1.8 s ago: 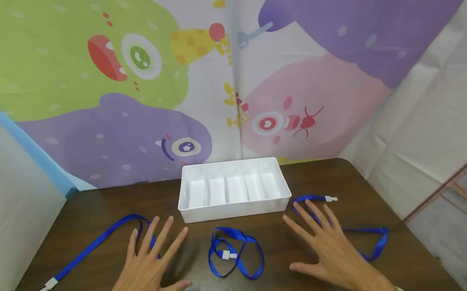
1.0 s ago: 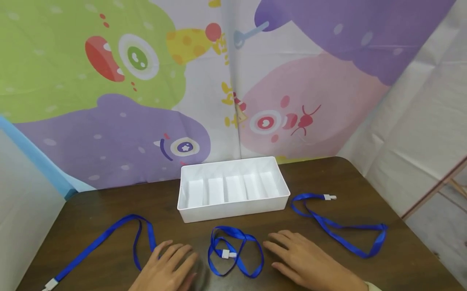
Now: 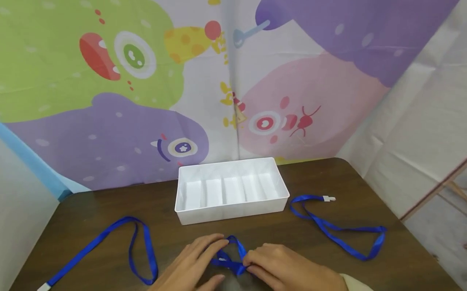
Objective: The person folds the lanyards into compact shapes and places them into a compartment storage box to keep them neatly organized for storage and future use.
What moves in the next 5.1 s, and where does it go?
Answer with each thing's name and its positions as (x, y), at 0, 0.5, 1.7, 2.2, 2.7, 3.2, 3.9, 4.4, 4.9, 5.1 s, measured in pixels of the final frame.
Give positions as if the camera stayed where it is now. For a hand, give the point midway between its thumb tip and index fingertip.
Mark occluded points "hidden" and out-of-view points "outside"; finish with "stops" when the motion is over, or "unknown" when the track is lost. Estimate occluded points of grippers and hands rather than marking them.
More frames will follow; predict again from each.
blue lanyard with white clip: (233, 260) (243, 245) (255, 261) (248, 276) (246, 286) (243, 257) (236, 251) (248, 260) (238, 264) (240, 257)
left hand: (227, 253) (234, 260) (202, 266) (209, 267) (228, 263) (215, 248) (204, 238) (219, 253) (214, 251) (202, 243)
right hand: (244, 264) (266, 206) (299, 213) (254, 230) (225, 255) (225, 257) (238, 252) (231, 253) (242, 265) (248, 260)

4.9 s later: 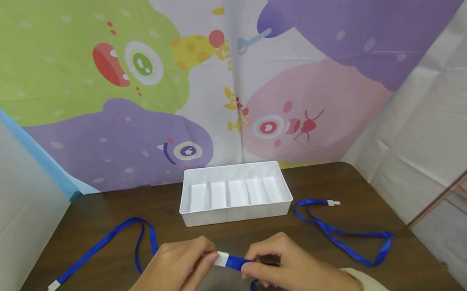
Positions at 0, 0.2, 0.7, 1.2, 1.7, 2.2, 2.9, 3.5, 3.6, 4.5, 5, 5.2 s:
blue lanyard with white clip: (239, 264) (241, 258) (241, 251) (239, 252) (239, 248) (238, 250) (234, 249) (228, 246) (229, 247) (232, 246) (224, 290) (218, 284)
left hand: (216, 250) (204, 242) (182, 233) (172, 229) (160, 229) (154, 231) (151, 231) (142, 232) (142, 232) (141, 234) (192, 262) (200, 270)
right hand: (243, 265) (250, 261) (263, 256) (267, 257) (273, 253) (275, 254) (280, 260) (287, 251) (290, 253) (295, 249) (232, 255) (216, 282)

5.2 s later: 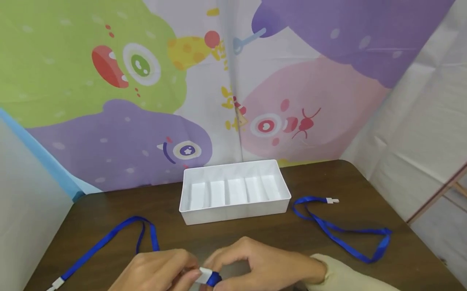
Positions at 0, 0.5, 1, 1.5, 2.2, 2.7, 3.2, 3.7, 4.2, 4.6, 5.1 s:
blue lanyard with white clip: (214, 279) (221, 258) (228, 243) (226, 237) (222, 239) (222, 240) (223, 238) (219, 248) (220, 261) (221, 251) (229, 248)
left hand: (197, 265) (183, 243) (161, 227) (147, 223) (129, 228) (122, 233) (118, 236) (100, 258) unknown
right hand: (212, 277) (232, 262) (253, 246) (274, 241) (297, 243) (310, 242) (320, 234) (327, 232) (333, 234) (327, 231) (328, 225)

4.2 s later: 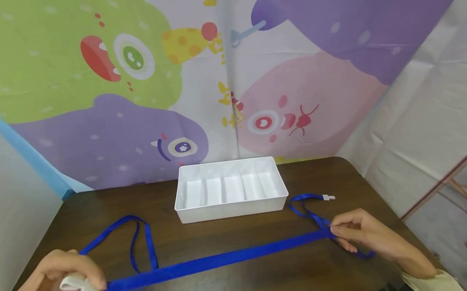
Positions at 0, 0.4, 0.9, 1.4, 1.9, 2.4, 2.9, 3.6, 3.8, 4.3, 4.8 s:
blue lanyard with white clip: (217, 260) (219, 251) (227, 248) (220, 257) (227, 266) (230, 258) (215, 224) (209, 230) (208, 234) (207, 241) (211, 261)
right hand: (331, 232) (325, 229) (326, 223) (314, 229) (249, 227) (213, 228) (237, 236) (277, 245) (281, 250) (273, 243) (200, 257)

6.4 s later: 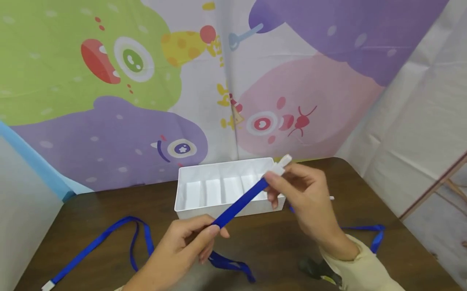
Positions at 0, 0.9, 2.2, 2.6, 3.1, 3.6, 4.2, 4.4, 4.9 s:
blue lanyard with white clip: (226, 218) (250, 191) (287, 225) (259, 223) (244, 233) (220, 217) (214, 215) stops
left hand: (218, 228) (182, 233) (190, 236) (239, 211) (211, 197) (143, 168) (117, 179) (118, 185) (112, 185)
right hand: (264, 177) (333, 133) (289, 170) (237, 220) (245, 236) (267, 246) (297, 237) (296, 231) (289, 228)

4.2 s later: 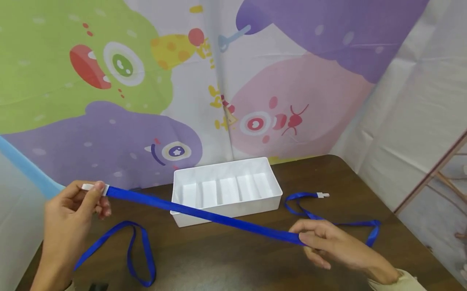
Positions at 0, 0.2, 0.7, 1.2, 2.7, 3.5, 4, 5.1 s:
blue lanyard with white clip: (208, 216) (208, 218) (208, 218) (208, 220) (210, 223) (210, 219) (217, 210) (215, 216)
left hand: (110, 184) (111, 189) (105, 189) (108, 195) (116, 195) (104, 190) (110, 202) (103, 209)
right hand: (291, 235) (291, 230) (284, 227) (286, 230) (289, 236) (312, 238) (318, 215) (321, 216)

